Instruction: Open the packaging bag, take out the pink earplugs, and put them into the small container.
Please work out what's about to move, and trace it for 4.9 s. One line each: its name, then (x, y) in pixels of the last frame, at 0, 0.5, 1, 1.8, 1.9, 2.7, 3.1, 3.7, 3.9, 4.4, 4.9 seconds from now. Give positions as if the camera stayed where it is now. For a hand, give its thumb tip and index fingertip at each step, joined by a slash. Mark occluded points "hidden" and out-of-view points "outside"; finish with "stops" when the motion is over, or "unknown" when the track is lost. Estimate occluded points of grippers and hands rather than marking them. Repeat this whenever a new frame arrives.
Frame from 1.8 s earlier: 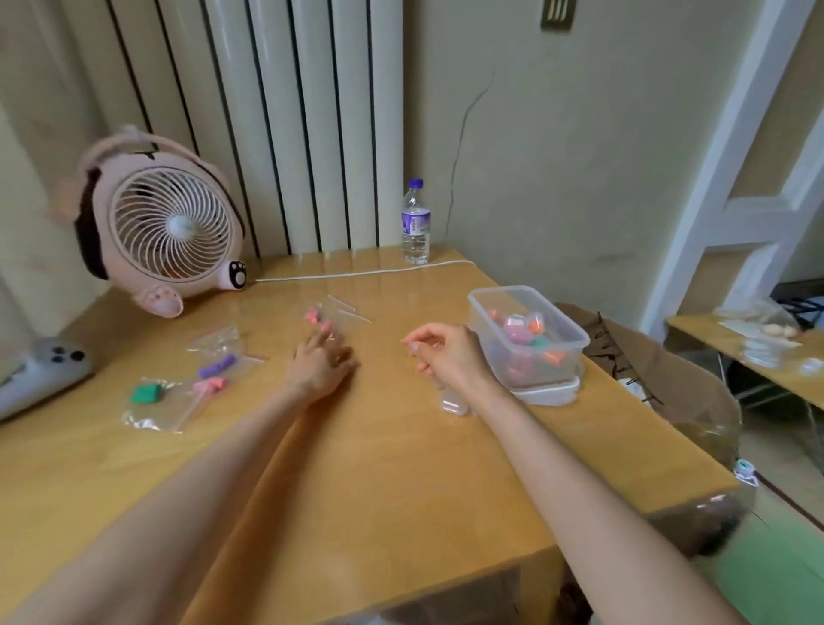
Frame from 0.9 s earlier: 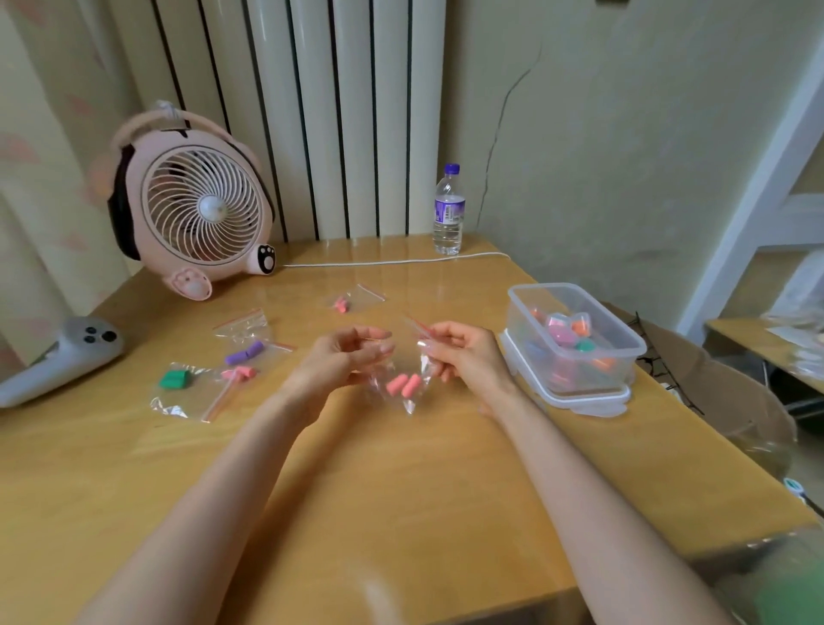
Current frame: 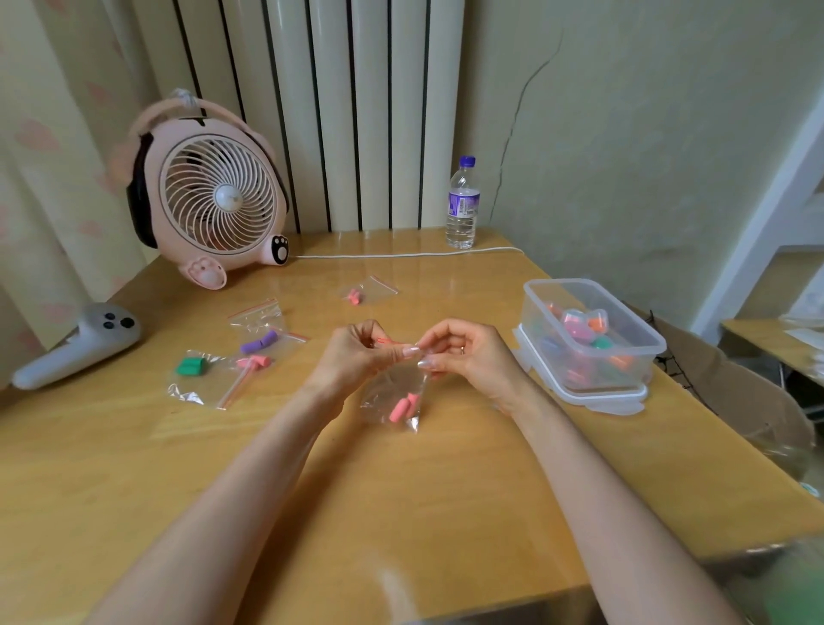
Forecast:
clear zip bag: (394, 389) (399, 391) (406, 398) (410, 381) (404, 376) (403, 353) (418, 359) (410, 355) (399, 343) (366, 346) (334, 352)
pair of pink earplugs: (404, 408) (407, 416) (410, 428) (422, 401) (416, 392) (417, 346) (423, 351) (418, 388) (411, 379) (416, 387) (416, 387)
left hand: (415, 354)/(388, 354) (410, 368)/(404, 346) (418, 363)/(414, 360) (390, 341)/(378, 348) (380, 338)/(369, 349) (371, 351)/(365, 370) (385, 320)/(401, 331) (402, 355)/(403, 338) (395, 342)/(391, 340) (351, 344)/(342, 333) (375, 347)/(377, 330)
right hand: (419, 368)/(420, 351) (428, 364)/(438, 358) (431, 359)/(441, 353) (429, 363)/(424, 343) (419, 370)/(417, 354) (437, 344)/(444, 329) (442, 335)/(446, 319) (453, 336)/(447, 322) (459, 362)/(462, 343) (462, 362)/(456, 341) (457, 356)/(445, 334)

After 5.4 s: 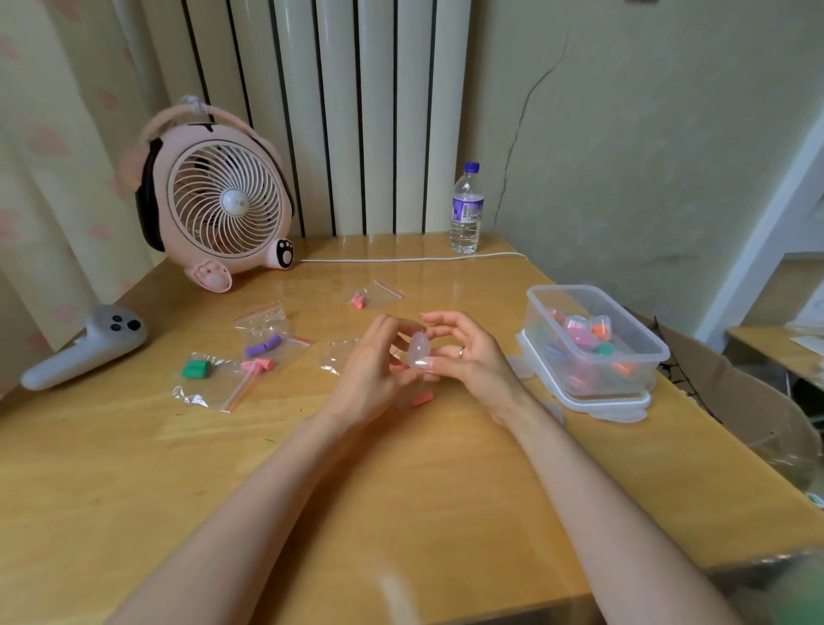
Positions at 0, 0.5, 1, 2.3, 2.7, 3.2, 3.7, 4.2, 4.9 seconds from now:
clear zip bag: (340, 357) (340, 357) (340, 357) (340, 357) (340, 357) (340, 357) (340, 357) (340, 357) (436, 374)
pair of pink earplugs: (421, 398) (421, 398) (420, 398) (438, 356) (420, 373) (421, 377) (417, 368) (422, 368) (454, 376)
small clear plastic case: (420, 350) (398, 346) (374, 353) (407, 368) (412, 367) (415, 366) (410, 360) (421, 364) (449, 366)
left hand: (440, 369)/(424, 336) (421, 364)/(403, 333) (394, 365)/(368, 339) (423, 385)/(407, 353) (421, 384)/(409, 353) (428, 383)/(409, 354) (423, 375)/(405, 342) (437, 389)/(430, 351) (378, 357)/(378, 355)
right hand: (420, 364)/(421, 321) (415, 344)/(413, 336) (381, 365)/(398, 362) (427, 362)/(439, 354) (417, 379)/(421, 372) (419, 371)/(428, 364) (417, 385)/(427, 367) (419, 365)/(432, 339) (449, 366)/(447, 356)

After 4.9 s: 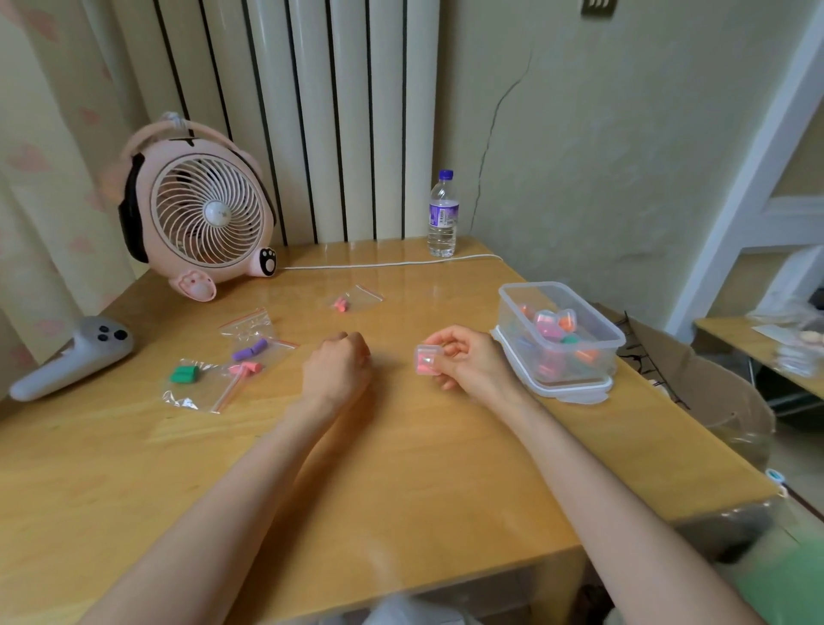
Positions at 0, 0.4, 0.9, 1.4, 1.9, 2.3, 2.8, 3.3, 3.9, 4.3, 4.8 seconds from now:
clear zip bag: (410, 365) (458, 371) (585, 370) outside outside hidden hidden hidden hidden hidden hidden
pair of pink earplugs: (427, 363) (548, 331) hidden hidden hidden hidden hidden hidden hidden hidden hidden
small clear plastic case: (427, 360) (548, 328) hidden hidden hidden hidden hidden hidden hidden hidden hidden
clear zip bag: (261, 360) (261, 360) (261, 360) (261, 360) (261, 360) (261, 360) (261, 360) (261, 354) (351, 347) (358, 378) (346, 393)
pair of pink earplugs: (245, 369) (245, 369) (245, 369) (245, 369) (245, 369) (245, 369) (245, 369) (282, 364) (333, 359) (353, 400) (337, 415)
left hand: (361, 355)/(361, 354) (443, 367)/(444, 370) (559, 342)/(564, 352) (784, 448)/(790, 454) (813, 476)/outside (739, 433)/(738, 427) (450, 369)/(447, 362) (258, 363)/(248, 353) (325, 341)/(333, 342) (355, 345)/(363, 354) (354, 351)/(341, 359)
right hand: (427, 360)/(424, 351) (546, 314)/(553, 291) (600, 356)/(608, 350) outside outside (823, 440)/(808, 425) (511, 333)/(505, 327) (372, 357)/(362, 353) (372, 345)/(374, 332) (378, 369)/(373, 345) (365, 369)/(364, 346)

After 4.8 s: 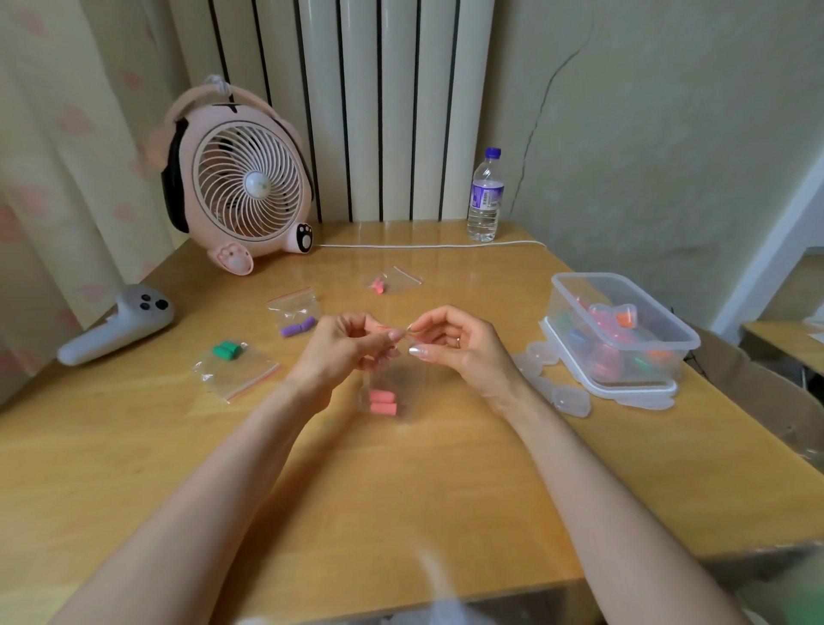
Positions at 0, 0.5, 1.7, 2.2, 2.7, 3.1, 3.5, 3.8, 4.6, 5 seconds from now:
clear zip bag: (391, 380) (388, 382) (427, 392) (410, 397) (388, 358) (390, 352) (395, 339) (407, 326) (418, 327) (441, 320)
pair of pink earplugs: (382, 403) (381, 400) (428, 417) (409, 423) (399, 356) (398, 342) (390, 375) (399, 371) (413, 365) (404, 361)
left hand: (401, 337)/(388, 344) (410, 353)/(379, 342) (413, 344)/(399, 350) (400, 354)/(393, 360) (358, 336)/(355, 356) (359, 359)/(363, 374) (359, 343)/(356, 369) (356, 351)/(372, 334) (425, 385)/(406, 338) (411, 372)/(400, 345)
right hand: (411, 356)/(413, 331) (409, 365)/(410, 345) (431, 352)/(428, 348) (425, 355)/(413, 344) (427, 371)/(410, 351) (426, 338)/(427, 335) (437, 323)/(433, 325) (446, 312)/(445, 314) (458, 301)/(451, 308) (485, 296)/(480, 309)

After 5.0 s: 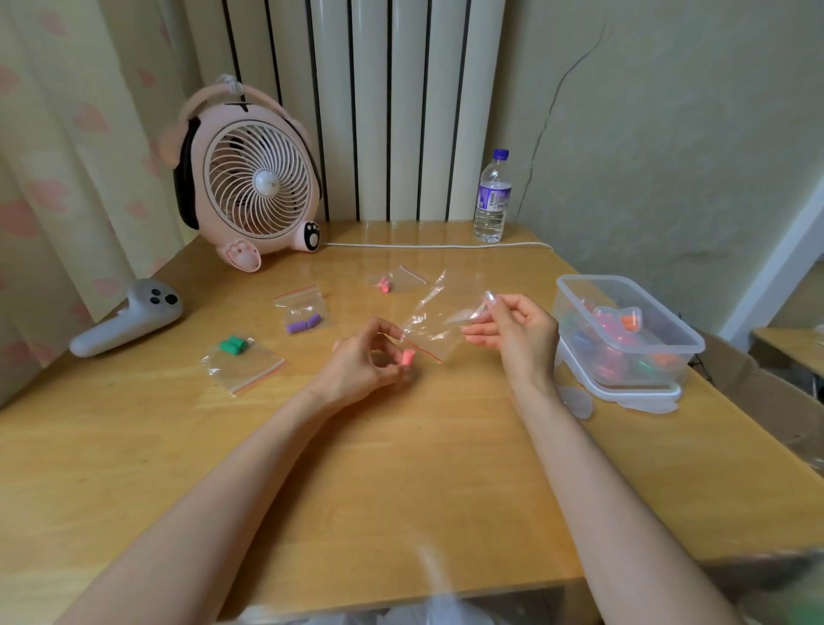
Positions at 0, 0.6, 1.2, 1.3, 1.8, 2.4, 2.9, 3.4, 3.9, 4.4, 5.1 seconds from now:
pair of pink earplugs: (407, 358) (419, 377) (419, 377) (419, 377) (419, 377) (392, 374) (405, 357) (409, 358) (422, 355) (404, 343) (406, 361)
small clear plastic case: hidden hidden hidden (474, 332) (419, 335) (368, 325) (366, 336) (428, 402) (401, 398) (398, 358) (397, 355)
left hand: (414, 370)/(404, 343) (423, 389)/(415, 351) (410, 372)/(411, 341) (412, 370)/(413, 339) (431, 358)/(416, 327) (386, 343)/(369, 319) (385, 357)/(362, 331) (386, 342)/(374, 347) (418, 436)/(435, 399) (415, 388)/(394, 347) (407, 366)/(390, 338)
right hand: (489, 296)/(484, 309) (486, 321)/(479, 314) (495, 353)/(473, 333) (457, 339)/(452, 313) (431, 317)/(421, 307) (396, 369)/(394, 355) (400, 359)/(400, 356) (411, 357)/(406, 354) (421, 354)/(420, 348) (405, 345)/(412, 339) (408, 362)/(413, 359)

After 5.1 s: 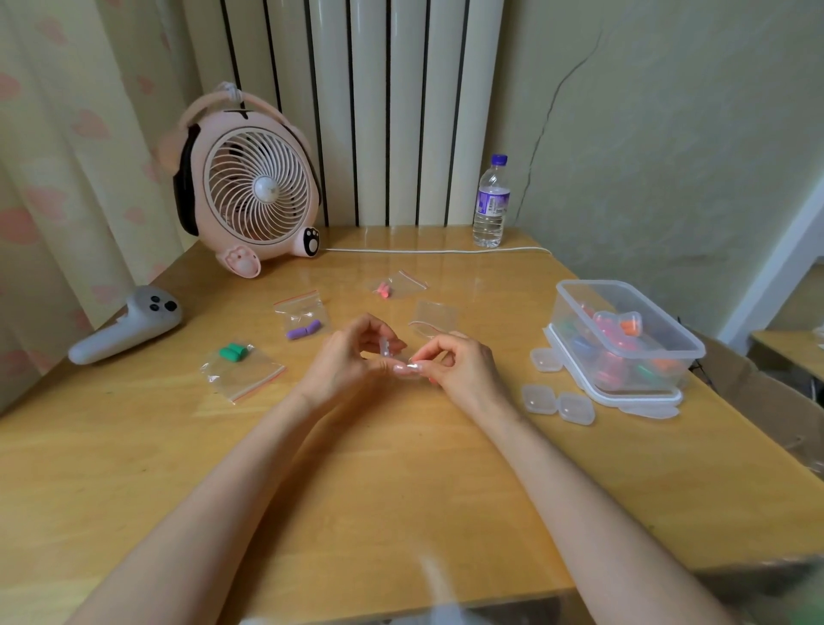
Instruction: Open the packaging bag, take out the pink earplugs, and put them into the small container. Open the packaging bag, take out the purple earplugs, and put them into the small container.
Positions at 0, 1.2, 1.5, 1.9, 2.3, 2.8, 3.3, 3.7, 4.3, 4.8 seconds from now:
clear zip bag: (435, 318) (435, 318) (435, 318) (502, 330) (576, 344) outside outside outside hidden hidden
pair of pink earplugs: (407, 367) (417, 348) (441, 351) (571, 289) (630, 332) hidden hidden hidden hidden hidden
small clear plastic case: (398, 361) (417, 347) (441, 350) (571, 288) (630, 331) hidden hidden hidden hidden hidden
left hand: (407, 373)/(390, 344) (440, 372)/(426, 311) (415, 360)/(420, 349) (440, 345)/(436, 315) (543, 325)/(538, 321) (792, 431)/(801, 432) outside outside (645, 394)/(635, 384) (389, 350)/(380, 342)
right hand: (409, 368)/(414, 365) (412, 356)/(423, 326) (439, 358)/(438, 337) (575, 284)/(573, 277) (604, 290)/(595, 281) outside outside outside (722, 367)/(707, 357) (471, 335)/(461, 332)

